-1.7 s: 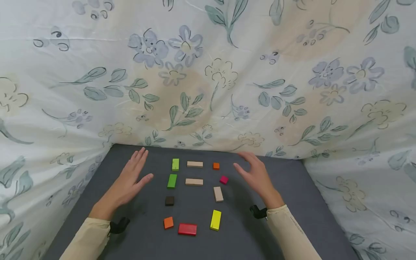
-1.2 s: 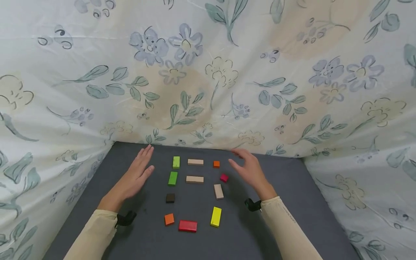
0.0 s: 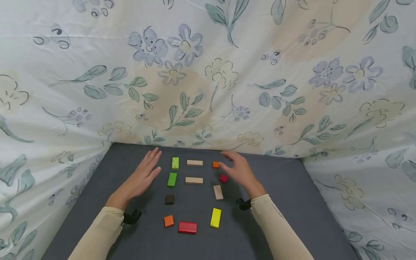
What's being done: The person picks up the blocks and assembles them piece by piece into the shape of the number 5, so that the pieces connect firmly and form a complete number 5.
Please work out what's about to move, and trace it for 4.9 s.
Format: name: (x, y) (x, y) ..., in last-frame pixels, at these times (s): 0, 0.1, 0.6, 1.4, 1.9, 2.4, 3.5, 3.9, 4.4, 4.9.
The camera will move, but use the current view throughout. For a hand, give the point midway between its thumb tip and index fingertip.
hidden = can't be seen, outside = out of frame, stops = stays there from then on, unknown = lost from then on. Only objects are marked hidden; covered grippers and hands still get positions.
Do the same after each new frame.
left hand: (161, 160) (162, 161) (171, 165) (176, 168) (177, 168) (179, 168) (181, 171) (183, 172) unknown
right hand: (221, 160) (220, 160) (216, 160) (211, 161) (210, 161) (207, 160) (206, 159) (204, 160) (201, 161) (201, 163)

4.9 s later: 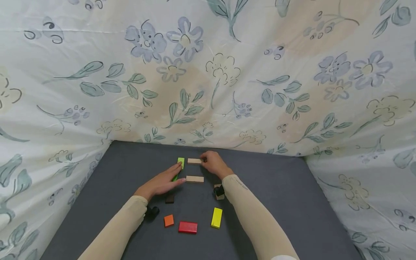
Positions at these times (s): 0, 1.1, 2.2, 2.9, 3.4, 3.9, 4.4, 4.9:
left hand: (185, 173) (187, 171) (190, 168) stops
right hand: (201, 161) (200, 161) (200, 161) (200, 161) (199, 161) (200, 162) (214, 156) (220, 162)

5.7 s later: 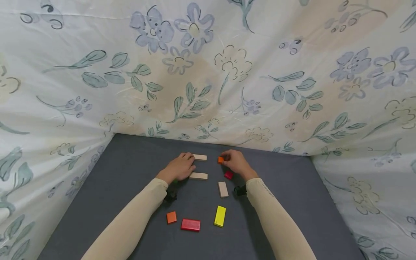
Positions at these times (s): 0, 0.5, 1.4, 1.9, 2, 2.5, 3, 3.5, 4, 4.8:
small orange cube: (221, 160) (221, 161) (218, 159) (214, 159) (213, 159) (211, 159) stops
right hand: (222, 160) (223, 162) (219, 160) (216, 160) (215, 160) (212, 159) stops

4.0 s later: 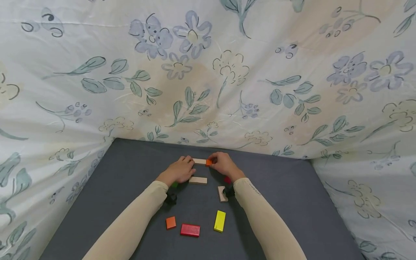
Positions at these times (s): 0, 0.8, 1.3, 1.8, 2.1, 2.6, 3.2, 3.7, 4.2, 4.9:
left hand: (197, 167) (197, 167) (197, 166) (198, 165) (199, 164) (197, 154) (182, 160) (175, 182) (174, 182) (178, 181)
right hand: (210, 163) (210, 163) (209, 163) (209, 164) (209, 164) (209, 161) (205, 158) (205, 161) (203, 170) (203, 180)

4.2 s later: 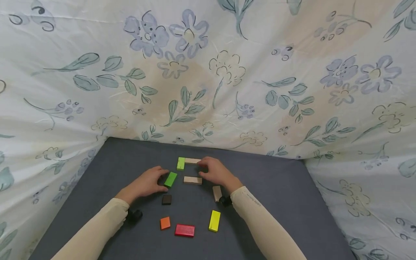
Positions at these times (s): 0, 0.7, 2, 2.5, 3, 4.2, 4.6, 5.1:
green block: (170, 179) (171, 179) (175, 177) (180, 174) stops
left hand: (169, 182) (172, 181) (175, 180) (179, 176) stops
right hand: (198, 170) (198, 181) stops

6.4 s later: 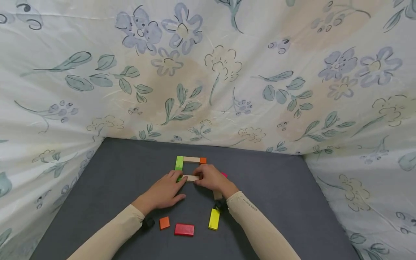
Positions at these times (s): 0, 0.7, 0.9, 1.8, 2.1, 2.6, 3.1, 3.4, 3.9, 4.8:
right hand: (194, 180) (195, 183) (195, 183) (203, 176) (213, 171) (225, 175) (227, 179) stops

